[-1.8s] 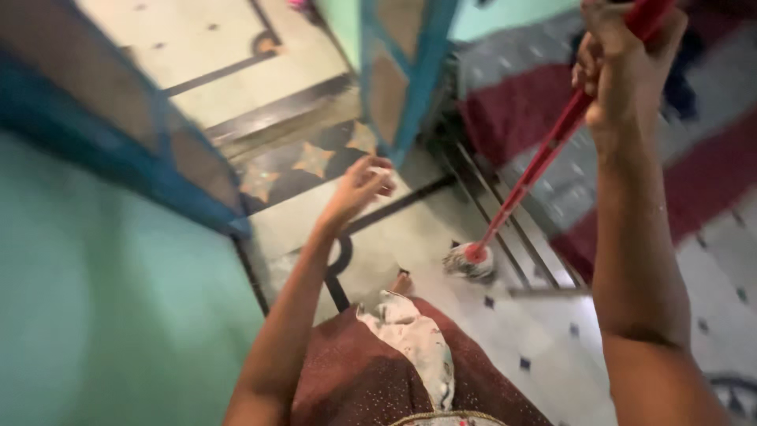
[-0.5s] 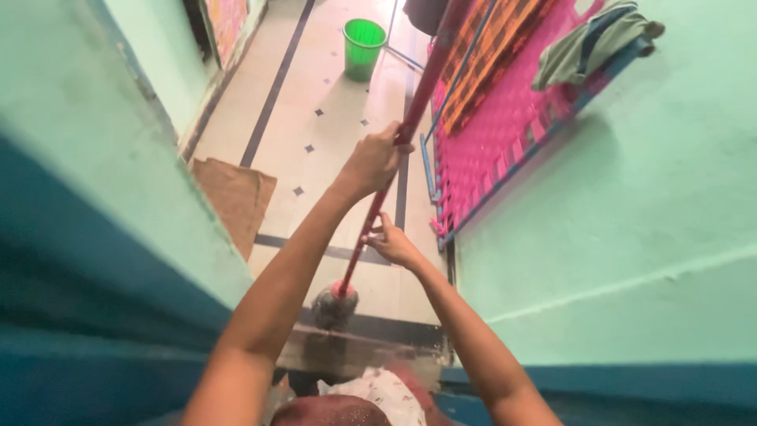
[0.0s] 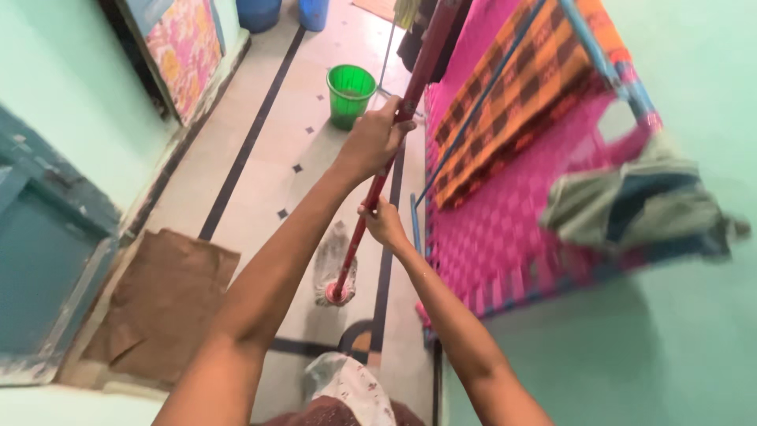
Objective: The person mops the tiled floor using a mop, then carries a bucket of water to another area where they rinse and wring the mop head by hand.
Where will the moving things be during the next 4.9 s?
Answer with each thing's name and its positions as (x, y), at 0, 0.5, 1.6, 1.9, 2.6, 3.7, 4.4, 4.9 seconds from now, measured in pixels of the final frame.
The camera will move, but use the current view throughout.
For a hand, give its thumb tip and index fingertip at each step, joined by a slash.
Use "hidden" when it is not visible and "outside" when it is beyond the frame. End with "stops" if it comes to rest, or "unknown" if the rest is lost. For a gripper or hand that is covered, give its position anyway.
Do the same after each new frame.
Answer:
red-handled string mop: (377, 189) (380, 54) outside outside outside outside (340, 51) (330, 49)
left hand: (413, 120)/(405, 110) (369, 27)/(359, 5) (331, 35)/(330, 39) (339, 33)/(338, 37) outside (368, 45)/(363, 46) (328, 91)/(325, 94) (320, 49)/(314, 63)
right hand: (362, 204)/(367, 200) (382, 31)/(385, 25) outside outside/(368, 4) outside outside (311, 5)/outside (366, 77)/(364, 83)

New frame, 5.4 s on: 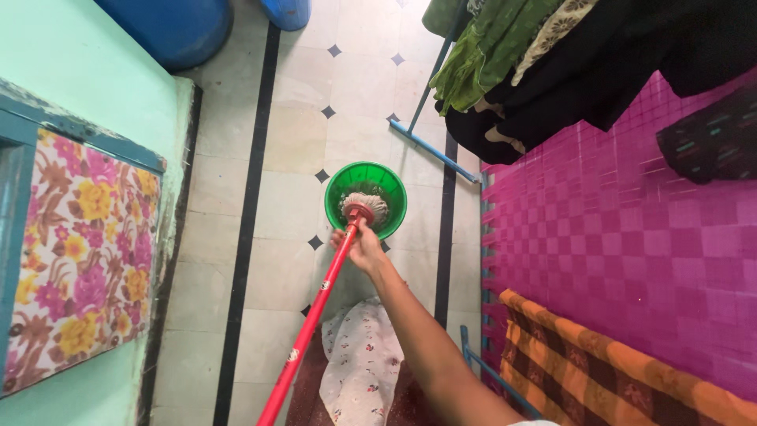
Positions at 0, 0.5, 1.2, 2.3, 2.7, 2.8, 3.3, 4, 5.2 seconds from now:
red-handled string mop: (332, 275) (353, 272) (350, 268) (392, 276) (413, 265) (414, 260) (415, 232) (391, 215) (405, 144)
left hand: (246, 372)/(257, 386) (290, 255)/(318, 272) (318, 190)/(370, 187) (383, 236)/(402, 236) (421, 239)/(416, 237) (425, 235)/(414, 226) (428, 203)/(419, 186) (349, 160)/(374, 140) (432, 159)/(420, 151)
right hand: (359, 220)/(346, 230) (368, 222)/(355, 233) (358, 252)/(343, 273) (413, 161)/(378, 154) (381, 147)/(372, 151) (383, 154)/(374, 150) (369, 103)/(393, 91) (422, 127)/(387, 99) (366, 51)/(379, 33)

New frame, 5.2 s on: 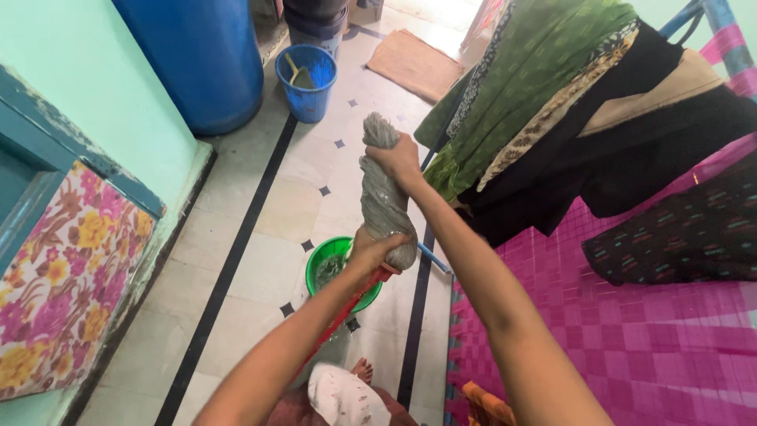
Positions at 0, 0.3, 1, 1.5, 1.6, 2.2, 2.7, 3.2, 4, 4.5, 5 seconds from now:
red-handled string mop: (389, 225) (387, 222) (379, 250) (390, 222) (396, 215) (376, 231) (383, 226) (368, 216) (409, 206) (402, 215) (394, 222)
left hand: (409, 238)/(400, 231) (412, 230)/(402, 226) (319, 211)/(398, 205) (395, 244)/(401, 215) (409, 236)/(406, 219) (408, 231)/(377, 223) (389, 234)/(381, 222) (317, 176)/(399, 198) (427, 222)/(415, 192) (428, 216)/(390, 207) (421, 227)/(384, 218)
right hand: (370, 153)/(380, 143) (369, 151)/(385, 143) (454, 169)/(437, 113) (412, 129)/(419, 92) (390, 133)/(401, 103) (346, 187)/(348, 173) (361, 153)/(385, 139) (502, 178)/(487, 100) (398, 112)/(408, 93) (367, 160)/(374, 146) (364, 175)/(353, 163)

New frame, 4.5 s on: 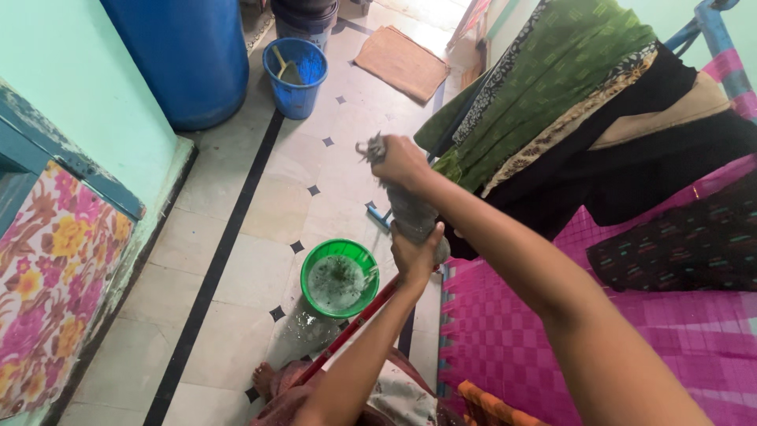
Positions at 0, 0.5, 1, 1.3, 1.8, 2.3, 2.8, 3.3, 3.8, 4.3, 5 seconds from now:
red-handled string mop: (414, 222) (404, 229) (406, 246) (402, 245) (375, 232) (409, 242) (430, 210) (406, 217) (402, 231) (395, 245) (391, 232)
left hand: (443, 225)/(401, 214) (432, 235)/(390, 223) (424, 259)/(406, 241) (421, 261)/(413, 250) (348, 197)/(396, 217) (382, 264)/(424, 229) (447, 232)/(411, 207) (431, 230)/(388, 217) (422, 236)/(390, 217) (421, 256)/(381, 232) (358, 192)/(411, 212)
right hand: (378, 165)/(384, 150) (375, 181)/(364, 168) (353, 177)/(373, 185) (368, 171)/(381, 176) (481, 172)/(445, 98) (505, 183)/(503, 135) (411, 135)/(415, 130) (366, 172)/(369, 157) (368, 180)/(366, 170) (357, 183)/(366, 186) (515, 177)/(478, 82)

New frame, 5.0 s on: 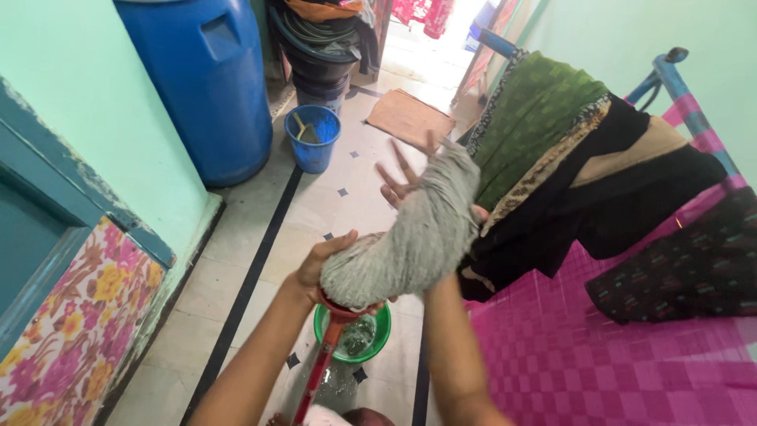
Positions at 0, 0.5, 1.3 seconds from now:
red-handled string mop: (378, 265) (411, 261) (404, 284)
left hand: (350, 232)/(399, 249) (395, 293)/(415, 253) (432, 282)/(403, 272)
right hand: (476, 214)/(441, 141) (436, 174)/(445, 149) (364, 243)/(366, 233)

